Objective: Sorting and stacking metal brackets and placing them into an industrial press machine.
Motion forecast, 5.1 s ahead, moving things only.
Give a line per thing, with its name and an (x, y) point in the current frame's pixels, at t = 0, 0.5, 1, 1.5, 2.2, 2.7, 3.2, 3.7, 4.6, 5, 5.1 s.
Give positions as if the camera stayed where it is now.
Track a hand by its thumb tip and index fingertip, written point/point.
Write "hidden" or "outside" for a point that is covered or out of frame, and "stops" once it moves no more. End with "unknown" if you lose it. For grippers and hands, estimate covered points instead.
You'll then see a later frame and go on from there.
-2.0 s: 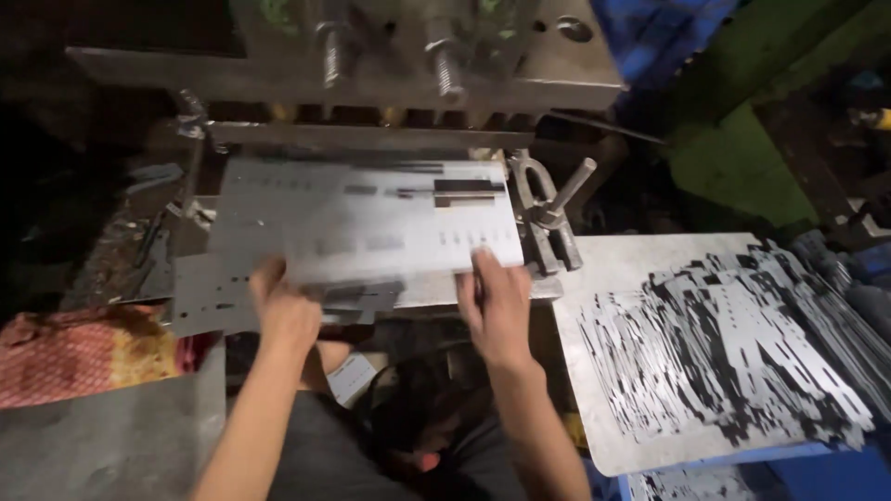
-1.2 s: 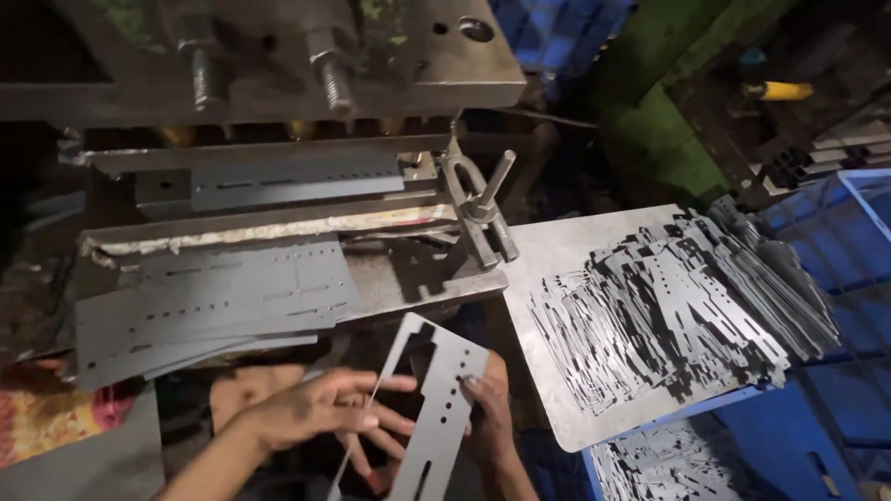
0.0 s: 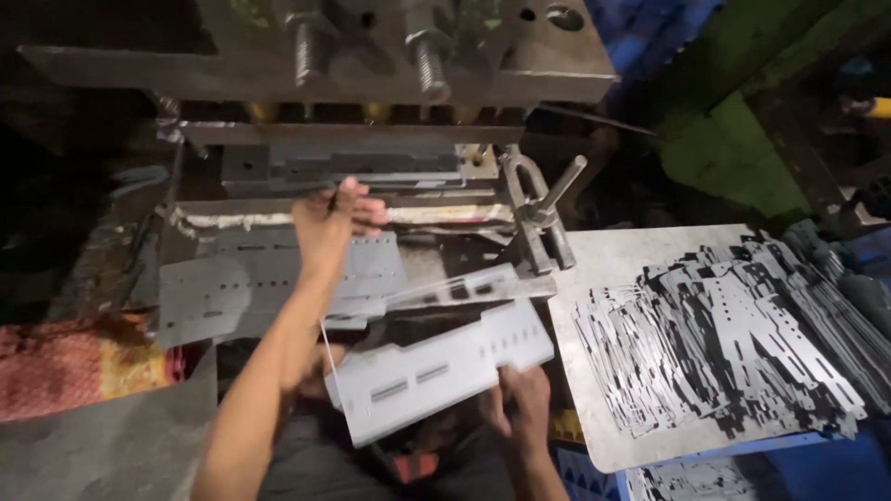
perforated gray metal sheet: (368, 170) (363, 174) (377, 165) (483, 378) hidden hidden hidden hidden hidden hidden hidden
perforated gray metal sheet: (437, 355) (450, 404) (345, 306) (364, 178) (365, 182) (365, 182) (562, 284) hidden hidden hidden hidden
perforated gray metal sheet: (276, 289) (276, 289) (276, 289) (276, 289) (276, 289) (286, 290) (212, 272) (360, 197) (352, 174) (359, 180) (359, 180)
left hand: (351, 180)/(364, 190) (422, 346)/(443, 349) (293, 335)/(309, 299) (347, 190)/(356, 203) (328, 310)/(327, 276) (328, 302)/(326, 279) (185, 323)/(198, 310) (339, 214)/(341, 215) (351, 180)/(363, 201) (301, 328)/(318, 277) (254, 320)/(281, 281)
right hand: (512, 369)/(499, 402) (509, 390)/(487, 405) (437, 187)/(419, 191) (579, 416)/(553, 423) (514, 373)/(506, 365) (454, 260)/(438, 253) (647, 362)/(621, 365) (528, 380)/(508, 377) (502, 387)/(479, 392) (499, 376)/(476, 381) (488, 359)/(466, 364)

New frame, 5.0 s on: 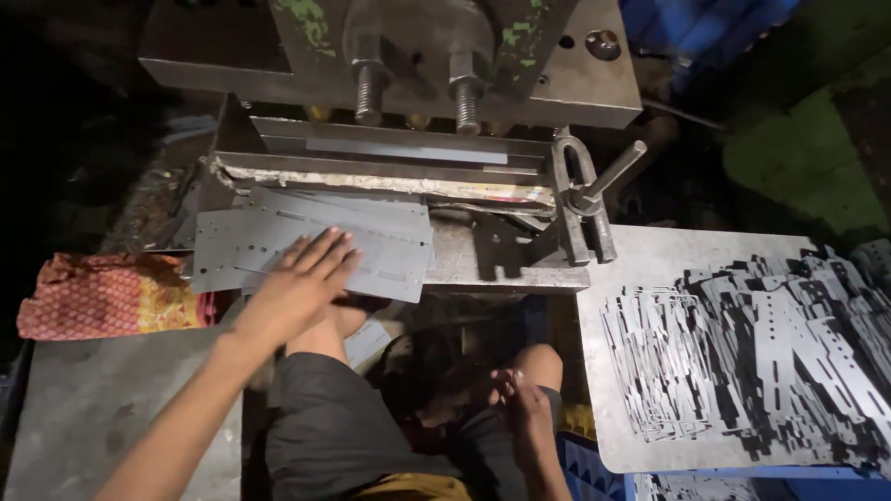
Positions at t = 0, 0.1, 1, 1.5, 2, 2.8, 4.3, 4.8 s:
perforated gray metal sheet: (406, 153) (406, 153) (452, 385) (474, 408) (361, 285) (405, 150) (507, 316) (652, 369)
perforated gray metal sheet: (309, 253) (303, 257) (400, 146) (410, 149) (410, 149) (474, 342) (397, 152) (413, 151)
left hand: (333, 297)/(354, 249) (289, 283)/(318, 248) (403, 168)/(424, 192) (441, 378)/(476, 363) (326, 310)/(333, 270) (391, 159)/(405, 166) (394, 159)/(407, 172) (399, 270)/(385, 217)
right hand: (522, 372)/(497, 374) (513, 353)/(490, 355) (531, 397)/(519, 407) (537, 365)/(522, 369) (533, 311)/(514, 311) (534, 366)/(520, 392) (601, 360)/(574, 368) (695, 421)/(659, 404)

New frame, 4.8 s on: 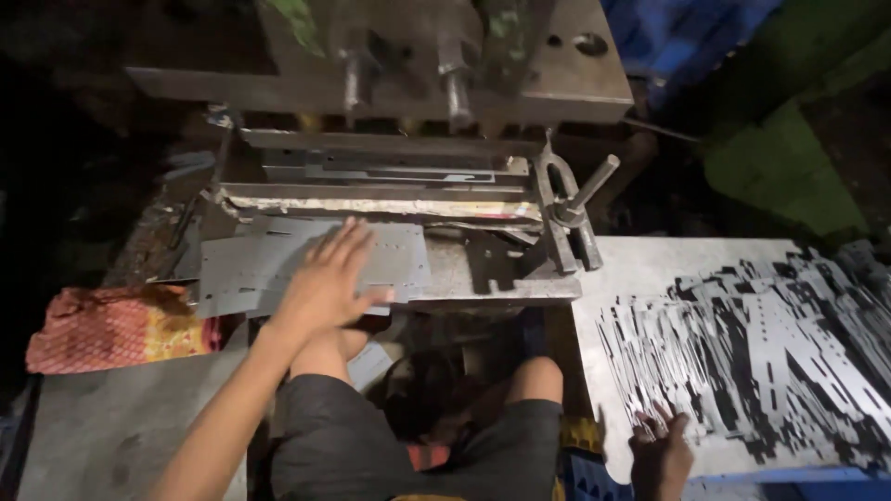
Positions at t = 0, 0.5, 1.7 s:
perforated gray metal sheet: (306, 273) (241, 260) (407, 168)
left hand: (389, 285)/(372, 234) (209, 301)/(210, 289) (359, 296)/(357, 271)
right hand: (693, 414)/(657, 400) (462, 239)/(446, 232) (554, 348)/(540, 342)

